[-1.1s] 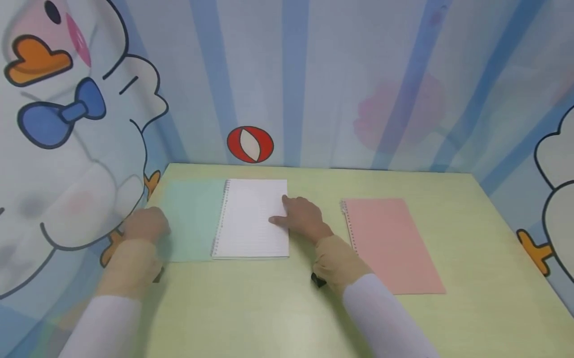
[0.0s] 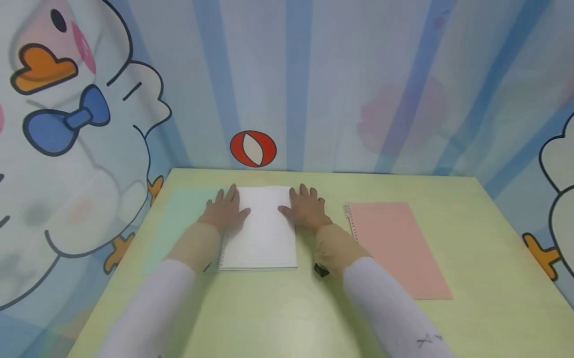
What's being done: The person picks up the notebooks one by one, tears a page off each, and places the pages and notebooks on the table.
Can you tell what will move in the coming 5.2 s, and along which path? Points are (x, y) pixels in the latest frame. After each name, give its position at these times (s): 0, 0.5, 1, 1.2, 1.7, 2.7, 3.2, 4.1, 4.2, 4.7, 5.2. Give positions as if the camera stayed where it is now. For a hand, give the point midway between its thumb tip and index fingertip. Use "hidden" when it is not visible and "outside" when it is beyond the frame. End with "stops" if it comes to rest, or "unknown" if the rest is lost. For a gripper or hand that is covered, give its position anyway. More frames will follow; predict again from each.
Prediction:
blank white lined page: (261, 226) (260, 222) (259, 223) (260, 223) (259, 223) (259, 218) (259, 217) (268, 218) (269, 219) (278, 215) (317, 208)
right hand: (285, 196) (278, 189) (284, 199) (283, 199) (286, 201) (282, 205) (285, 225) (284, 230) (285, 230) (298, 222) (334, 211)

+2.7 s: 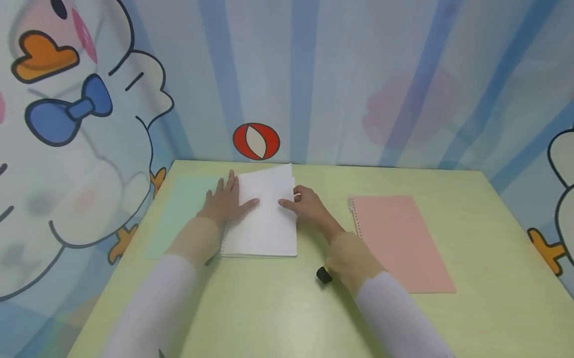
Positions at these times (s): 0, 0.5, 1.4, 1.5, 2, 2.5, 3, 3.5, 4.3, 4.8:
blank white lined page: (262, 212) (262, 210) (271, 212) (272, 213) (281, 209) (320, 202) (323, 209) stops
left hand: (249, 188) (245, 205) (243, 201) stops
right hand: (285, 199) (288, 219) (287, 224) (288, 224) (301, 216) (338, 205) (343, 214) (333, 201) (277, 187) (270, 183)

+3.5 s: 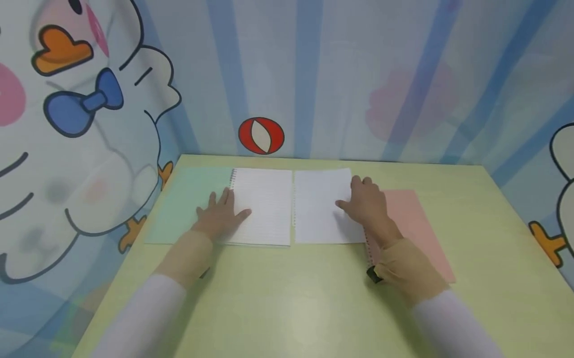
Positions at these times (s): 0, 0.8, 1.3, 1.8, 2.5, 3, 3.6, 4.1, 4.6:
left hand: (242, 199) (247, 185) (249, 183) (249, 181) (243, 180) (201, 193) (197, 211) (188, 212) (193, 176)
right hand: (336, 195) (281, 181) (275, 178) (281, 183) (282, 183) (277, 195) (278, 219) stops

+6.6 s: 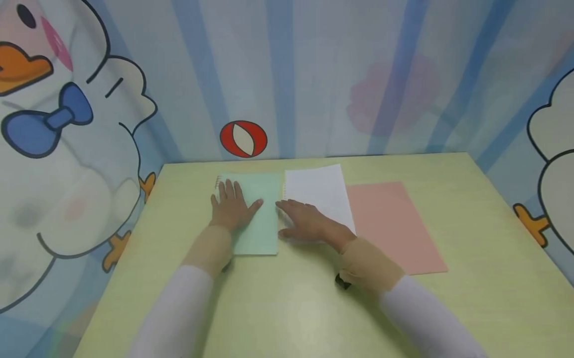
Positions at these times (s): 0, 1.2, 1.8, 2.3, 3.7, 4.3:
pink spiral notebook: (392, 227) (403, 228) (407, 224) (401, 225) (369, 225) (368, 225)
left hand: (250, 190) (356, 226) (377, 236) (344, 170) (369, 205) (369, 204)
right hand: (279, 213) (413, 214) (428, 218) (384, 180) (398, 192) (404, 177)

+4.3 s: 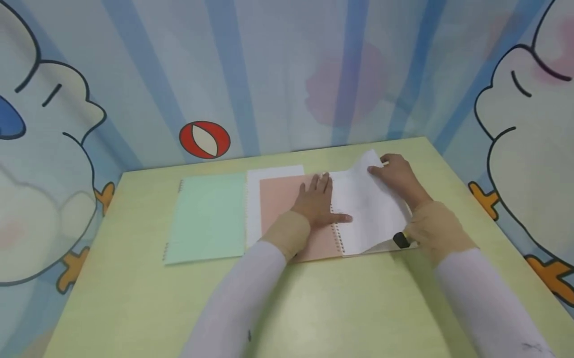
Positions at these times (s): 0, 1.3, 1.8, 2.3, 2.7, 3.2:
white page with handwriting: (371, 204) (380, 210) (422, 189) (436, 201) stops
right hand: (366, 165) (398, 199) (429, 173) (440, 181) (359, 213) (355, 219)

